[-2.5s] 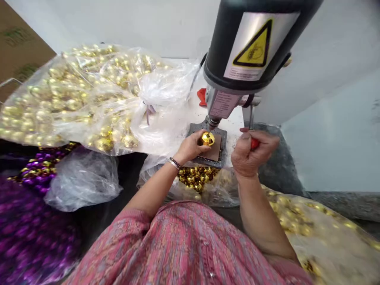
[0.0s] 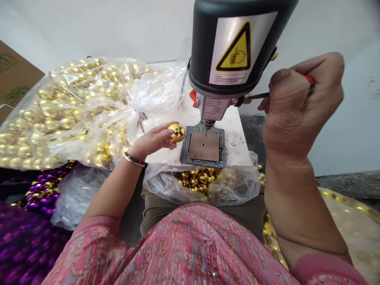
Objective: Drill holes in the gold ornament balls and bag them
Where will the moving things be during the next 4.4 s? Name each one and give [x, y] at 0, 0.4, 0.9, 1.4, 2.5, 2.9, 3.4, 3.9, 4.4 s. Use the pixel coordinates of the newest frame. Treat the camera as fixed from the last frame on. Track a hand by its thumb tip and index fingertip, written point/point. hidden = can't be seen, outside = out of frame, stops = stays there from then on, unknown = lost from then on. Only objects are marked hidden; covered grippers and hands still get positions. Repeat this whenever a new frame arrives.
drill press lever with red knob: [291, 87] [294, 78] [284, 73] [292, 83] [250, 137] [262, 128] [276, 92] [275, 95] [273, 93]
gold ornament ball: [176, 132] [194, 137] [199, 140] [204, 140] [205, 140] [205, 140] [202, 152] hidden hidden
left hand: [175, 130]/[179, 127] [199, 139]/[198, 135] [203, 144]/[202, 138] [208, 148]/[204, 135] [207, 148]/[205, 134] [209, 148]/[207, 138] [203, 160]/[200, 139] unknown
right hand: [282, 74]/[288, 86] [292, 51]/[295, 74] [302, 36]/[303, 61] [284, 65]/[296, 80] [241, 136]/[242, 131] [252, 126]/[251, 122] [284, 71]/[282, 83] [268, 79]/[266, 94] [265, 77]/[266, 89]

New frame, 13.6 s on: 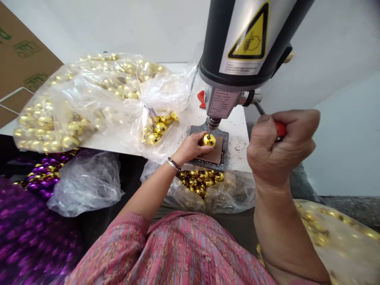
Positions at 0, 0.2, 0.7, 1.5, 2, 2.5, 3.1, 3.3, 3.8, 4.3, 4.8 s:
drill press lever with red knob: [274, 125] [269, 128] [265, 132] [289, 107] [288, 109] [295, 101] [294, 104] [285, 115] [272, 127] [264, 134] [295, 92]
gold ornament ball: hidden hidden hidden [154, 124] [178, 130] [201, 139] [207, 140] [208, 140] [208, 140] [209, 140] [201, 171]
left hand: [211, 148]/[211, 136] [210, 147]/[211, 136] [212, 148]/[210, 140] [159, 124]/[156, 124] [178, 128]/[179, 127] [206, 143]/[202, 138] [209, 149]/[210, 137] [210, 149]/[210, 137] [210, 150]/[210, 136] [211, 150]/[210, 135] [201, 182]/[204, 169]
right hand: [266, 118]/[265, 124] [262, 124]/[260, 127] [260, 126]/[257, 129] [286, 98]/[275, 104] [282, 99]/[277, 110] [285, 88]/[297, 99] [282, 91]/[296, 102] [272, 104]/[279, 114] [262, 123]/[260, 124] [261, 130]/[258, 131] [296, 66]/[313, 80]

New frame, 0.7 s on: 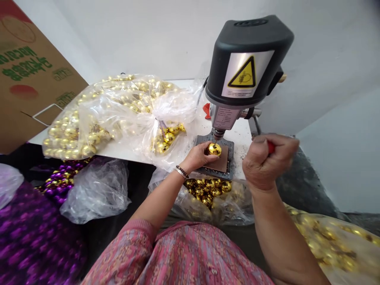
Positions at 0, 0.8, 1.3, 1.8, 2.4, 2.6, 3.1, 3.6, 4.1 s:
drill press lever with red knob: [266, 142] [284, 122] [283, 123] [288, 117] [287, 119] [281, 128] [272, 138] [265, 144] [289, 109]
gold ornament ball: hidden [163, 134] [185, 140] [207, 148] [213, 150] [213, 149] [214, 150] [215, 149] [208, 180]
left hand: [218, 157]/[216, 150] [168, 134]/[165, 135] [186, 138]/[186, 137] [212, 152]/[208, 147] [215, 158]/[215, 146] [216, 158]/[216, 147] [216, 159]/[215, 146] [217, 159]/[216, 145] [208, 190]/[210, 177]
right hand: [261, 137]/[258, 140] [281, 114]/[273, 118] [277, 115]/[275, 124] [277, 107]/[290, 115] [276, 109]/[289, 118] [269, 119]/[276, 127] [262, 134]/[261, 135] [262, 141]/[259, 142] [286, 88]/[301, 100]

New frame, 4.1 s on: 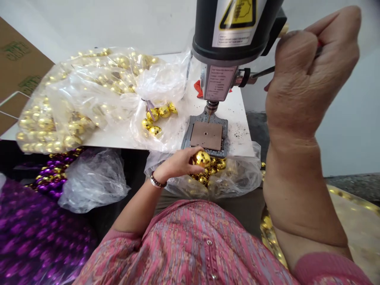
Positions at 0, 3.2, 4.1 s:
drill press lever with red knob: [288, 65] hidden [264, 108]
left hand: [202, 168]/[205, 157] [209, 136]/[208, 124] [209, 136]/[208, 130]

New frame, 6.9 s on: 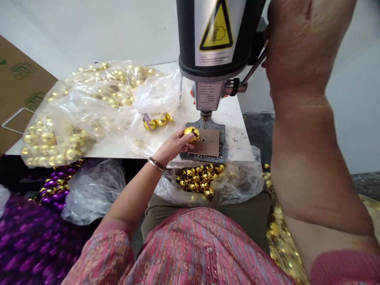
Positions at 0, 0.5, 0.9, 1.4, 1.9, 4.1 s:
drill press lever with red knob: [259, 60] [260, 76] [260, 90] [260, 107] [256, 117] [273, 77]
gold ornament ball: [191, 135] [200, 134] [205, 136] [205, 135] [205, 135] hidden
left hand: [195, 134]/[195, 134] [204, 138]/[202, 130] [209, 143]/[205, 130] stops

